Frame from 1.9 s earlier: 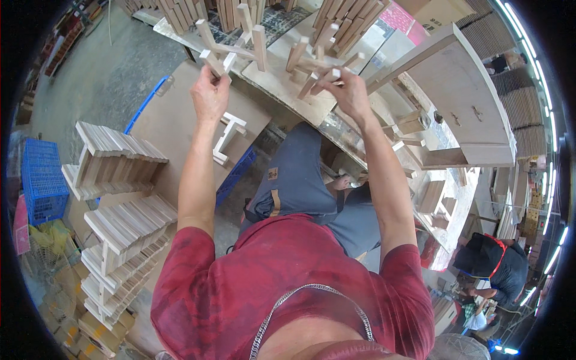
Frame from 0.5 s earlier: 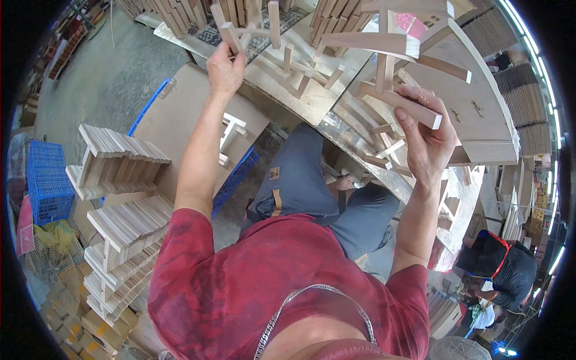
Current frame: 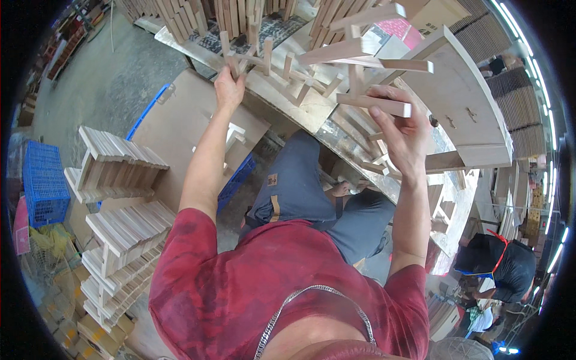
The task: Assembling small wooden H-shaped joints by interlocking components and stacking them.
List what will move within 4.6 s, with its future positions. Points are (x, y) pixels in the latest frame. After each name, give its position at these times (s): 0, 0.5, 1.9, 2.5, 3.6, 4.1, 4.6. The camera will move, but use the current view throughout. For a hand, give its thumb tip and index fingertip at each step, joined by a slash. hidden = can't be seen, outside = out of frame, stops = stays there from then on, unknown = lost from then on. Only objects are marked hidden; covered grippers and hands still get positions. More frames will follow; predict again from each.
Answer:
wooden H-shaped joint with four legs: (358, 61) (346, 57) (321, 60) (315, 75) (316, 85) stops
left hand: (242, 75)/(233, 67) (274, 98)/(265, 81) (298, 103)/(292, 102) (296, 105)/(293, 100) (302, 103)/(291, 94) (302, 104)/(288, 97) (303, 99)/(289, 93)
right hand: (374, 109)/(378, 90) (366, 95)/(370, 75) (337, 80)/(338, 68) (316, 92)/(322, 87) (319, 96)/(332, 79) (315, 99)/(326, 88) (314, 96)/(329, 89)

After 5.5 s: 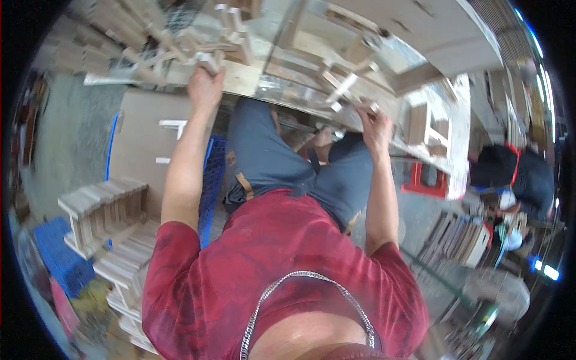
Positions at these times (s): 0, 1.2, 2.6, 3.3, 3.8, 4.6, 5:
wooden H-shaped joint with four legs: (221, 48) (228, 49) (236, 42) (237, 39) (236, 43) (231, 42) (241, 45)
wooden H-shaped joint with four legs: (343, 88) (225, 17) (244, 44) (245, 45) (242, 48) (238, 47) (243, 52)
wooden H-shaped joint with four legs: (212, 46) (219, 47) (224, 44) (225, 42) (225, 45) (218, 45) (225, 43)
left hand: (224, 68)/(209, 69) (232, 70)/(217, 67) (243, 62)/(211, 62) (241, 61)/(213, 61) (234, 51)/(213, 58) (233, 69)/(214, 66) (237, 62)/(223, 64)
right hand: (359, 113)/(365, 102) (258, 5)/(256, 0) (244, 58)/(259, 34) (246, 61)/(260, 35) (248, 62)/(261, 38) (247, 62)/(261, 36) (173, 30)/(183, 11)

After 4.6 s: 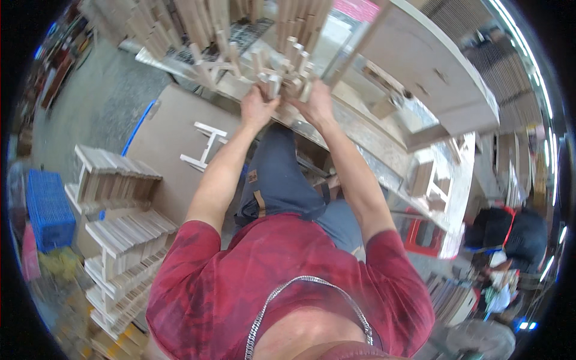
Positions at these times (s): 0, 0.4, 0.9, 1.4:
wooden H-shaped joint with four legs: (215, 67) (215, 67) (209, 26) (292, 45)
right hand: (296, 95)/(314, 77) (245, 43)/(257, 31) (267, 11)/(268, 10) (339, 34)/(339, 30)

